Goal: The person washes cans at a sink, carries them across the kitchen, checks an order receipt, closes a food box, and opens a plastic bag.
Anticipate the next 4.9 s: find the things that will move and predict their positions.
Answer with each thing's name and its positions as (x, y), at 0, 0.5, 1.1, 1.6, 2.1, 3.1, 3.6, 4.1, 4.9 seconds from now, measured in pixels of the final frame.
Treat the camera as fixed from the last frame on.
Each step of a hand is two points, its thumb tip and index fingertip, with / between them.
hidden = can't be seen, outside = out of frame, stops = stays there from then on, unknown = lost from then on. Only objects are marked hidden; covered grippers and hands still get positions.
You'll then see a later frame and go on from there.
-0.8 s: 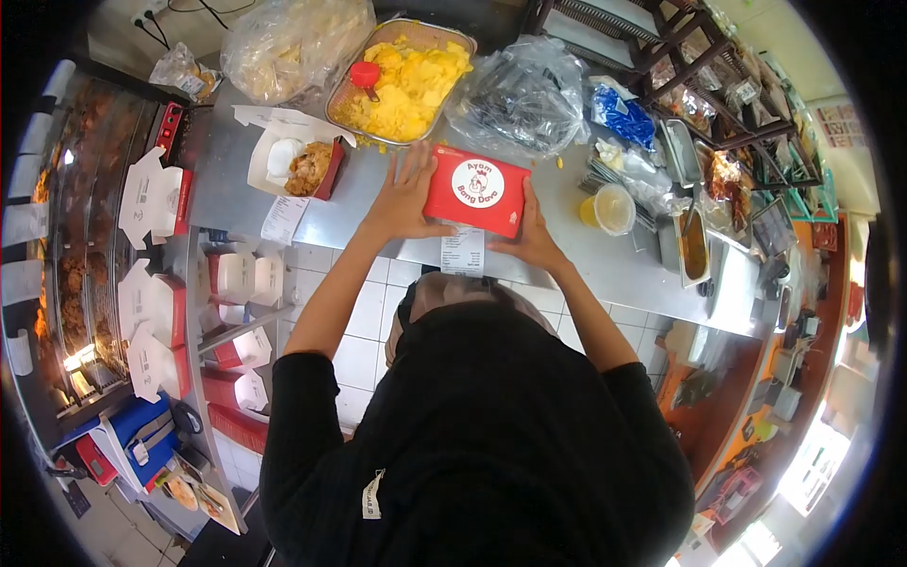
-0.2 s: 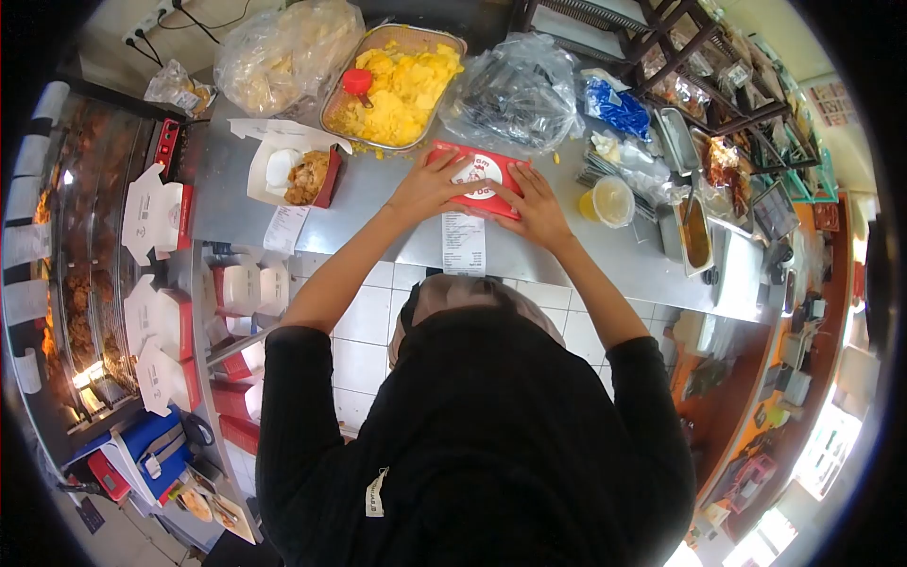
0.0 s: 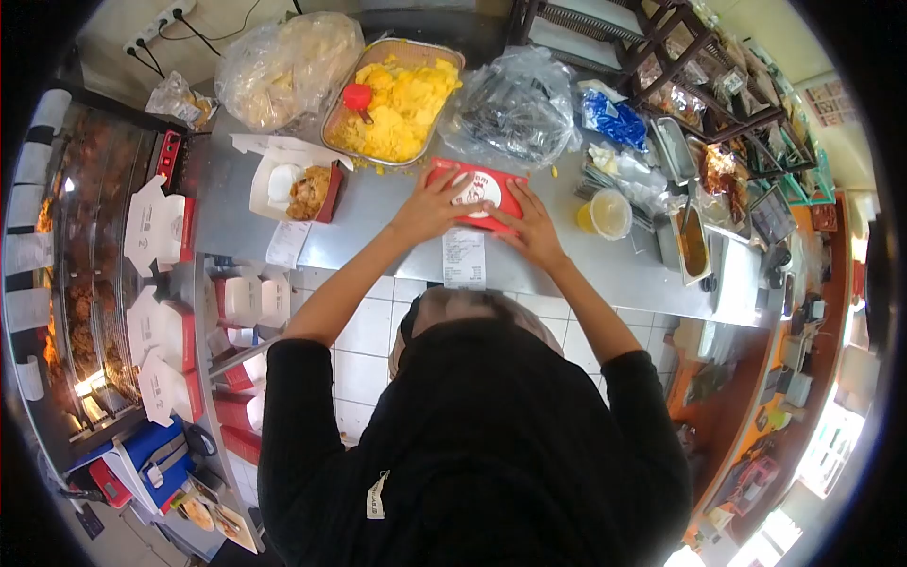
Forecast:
red cardboard food box: (476, 194) (474, 199) (486, 205) (492, 205) (496, 204) (493, 204) (501, 206) stops
clear plastic bag: hidden hidden (737, 281) (737, 281) (737, 281) (737, 281) (737, 281) (739, 283) (776, 333)
left hand: (462, 220)/(484, 203) (469, 226)/(476, 219) (499, 240)/(503, 231) (513, 239)/(516, 227) (517, 239)/(520, 228) (514, 243)/(515, 239) (519, 249)/(531, 228) (732, 288)/(736, 280) (782, 352)/(780, 338)
right hand: (498, 235)/(490, 205) (591, 189)/(588, 173) (784, 282)/(784, 287) (786, 279)/(782, 280) (780, 286)/(774, 287) (524, 235)/(519, 229) (627, 301)/(632, 286) (739, 304)/(745, 304) (766, 378)/(771, 375)

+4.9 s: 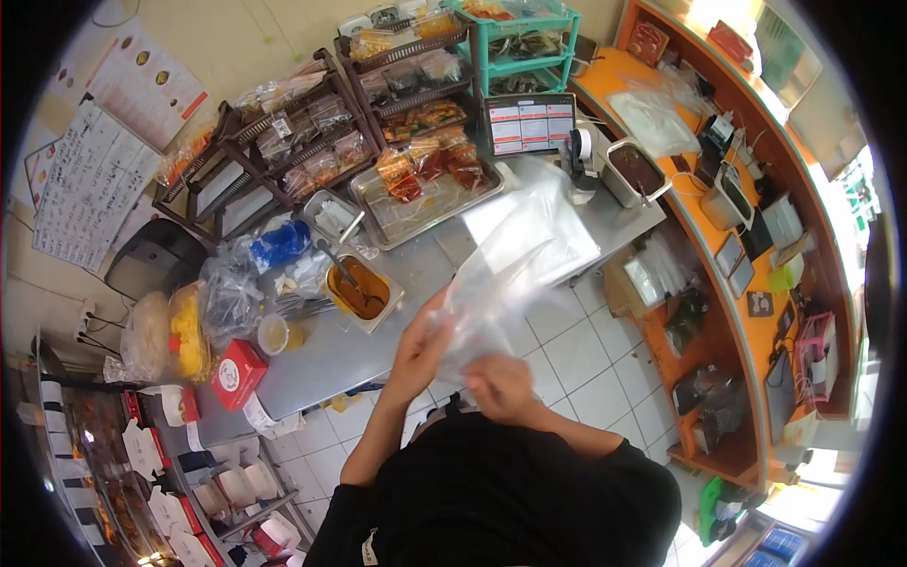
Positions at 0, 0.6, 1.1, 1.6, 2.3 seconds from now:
clear plastic bag: (499, 283) (402, 396) (371, 422) (423, 396) (462, 365)
left hand: (453, 326)/(465, 300) (337, 416)/(347, 388) (323, 424)/(309, 414) (420, 406)/(407, 405) (461, 367)/(450, 368)
right hand: (466, 378)/(473, 367) (444, 367)/(445, 371) (407, 399)/(411, 399) (414, 396)/(420, 403) (450, 357)/(458, 360)

